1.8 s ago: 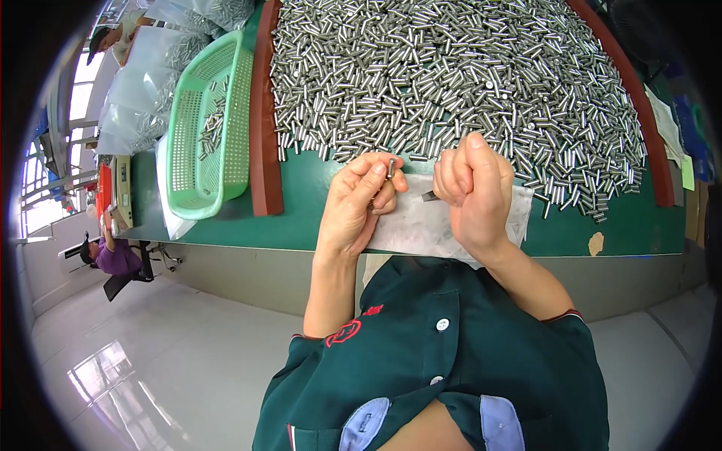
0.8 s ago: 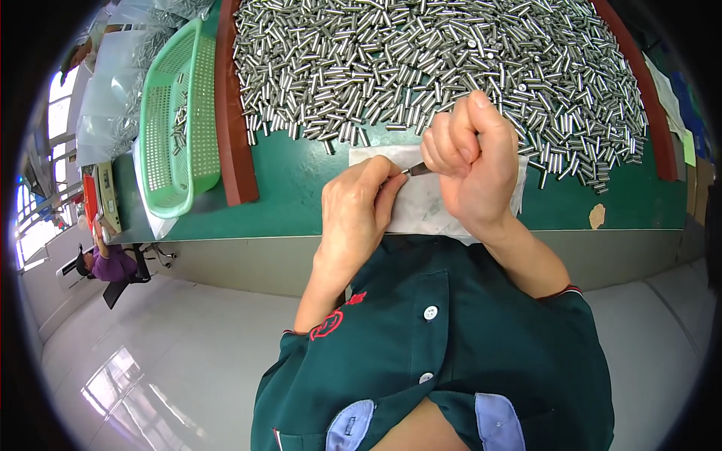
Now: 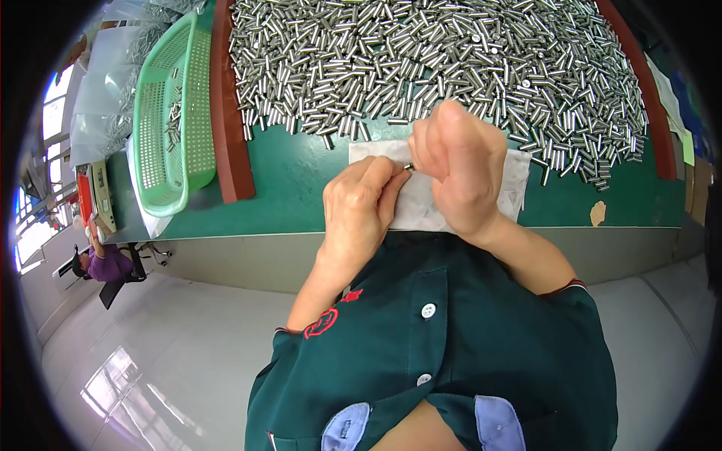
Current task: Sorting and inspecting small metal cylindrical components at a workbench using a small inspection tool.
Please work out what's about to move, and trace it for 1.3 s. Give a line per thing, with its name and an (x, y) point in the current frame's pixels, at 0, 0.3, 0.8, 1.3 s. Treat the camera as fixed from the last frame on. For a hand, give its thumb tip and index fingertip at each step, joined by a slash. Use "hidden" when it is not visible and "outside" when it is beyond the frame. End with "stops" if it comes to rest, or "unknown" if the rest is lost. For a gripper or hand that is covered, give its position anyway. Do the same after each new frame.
small metal cylinder: (406, 167) (375, 161) (370, 162) hidden
handful of metal cylinders: hidden (348, 175) (350, 203) hidden
left hand: (399, 176)/(390, 180) (371, 165)/(370, 162) (354, 157)/(374, 149) (349, 140)/(355, 128)
right hand: (446, 108)/(449, 164) (454, 94)/(454, 158) (455, 99)/(454, 158) (451, 101)/(457, 156)

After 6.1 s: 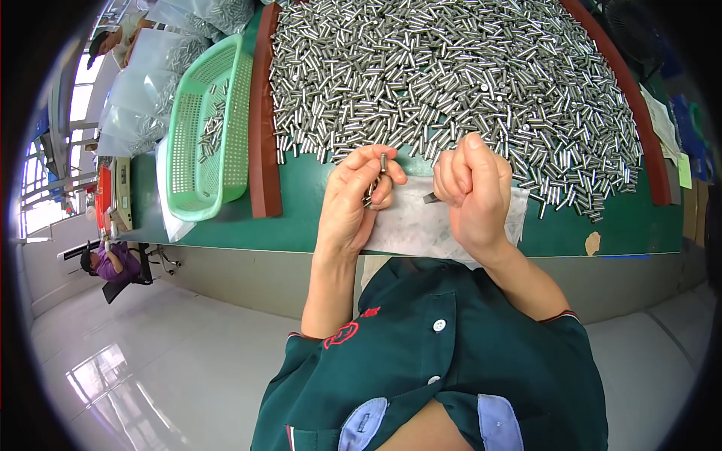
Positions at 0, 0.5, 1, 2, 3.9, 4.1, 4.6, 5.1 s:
small metal cylinder: (384, 163) (413, 195) (414, 196) (415, 197) hidden hidden hidden hidden
left hand: (375, 160)/(389, 152) (408, 199)/(399, 196) unknown

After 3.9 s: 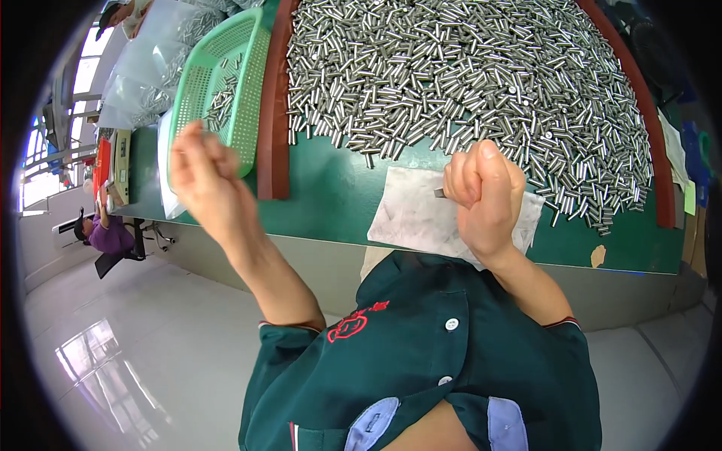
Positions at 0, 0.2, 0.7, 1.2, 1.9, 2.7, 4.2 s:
small metal cylinder: hidden hidden (371, 156) (367, 160) (432, 196) (432, 196) (415, 191)
left hand: (205, 141)/(221, 127) (191, 113)/(173, 109) (367, 164)/(364, 155) (361, 163)/(358, 156) (419, 203)/(420, 197) (421, 201)/(418, 199) (410, 196)/(416, 184)
right hand: (482, 147)/(474, 194) (480, 147)/(472, 193) (481, 146)/(479, 193) (481, 146)/(480, 192) (525, 139)/(508, 188) (507, 139)/(497, 190) unknown

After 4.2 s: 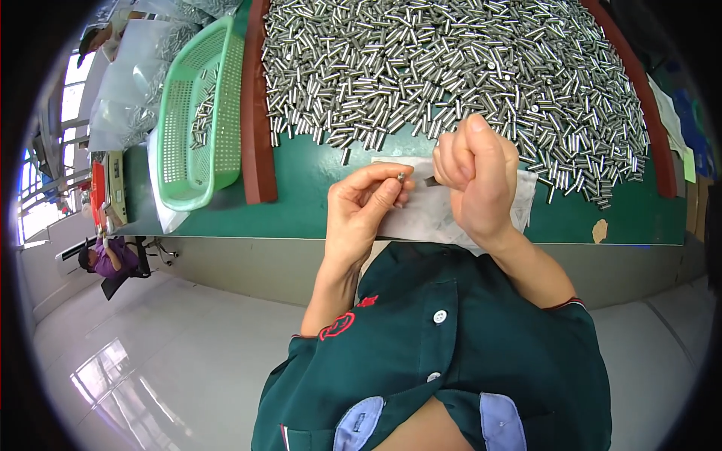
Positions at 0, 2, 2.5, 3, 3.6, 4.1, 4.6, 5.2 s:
small metal cylinder: (402, 177) (346, 159) hidden hidden hidden hidden hidden hidden
small metal cylinder: hidden hidden hidden (341, 144) (407, 184) (418, 187) stops
left hand: (396, 183)/(402, 170) (337, 160)/(347, 148) (293, 155)/(314, 165) (334, 153)/(325, 153) (394, 191)/(389, 190) (404, 197)/(400, 196) stops

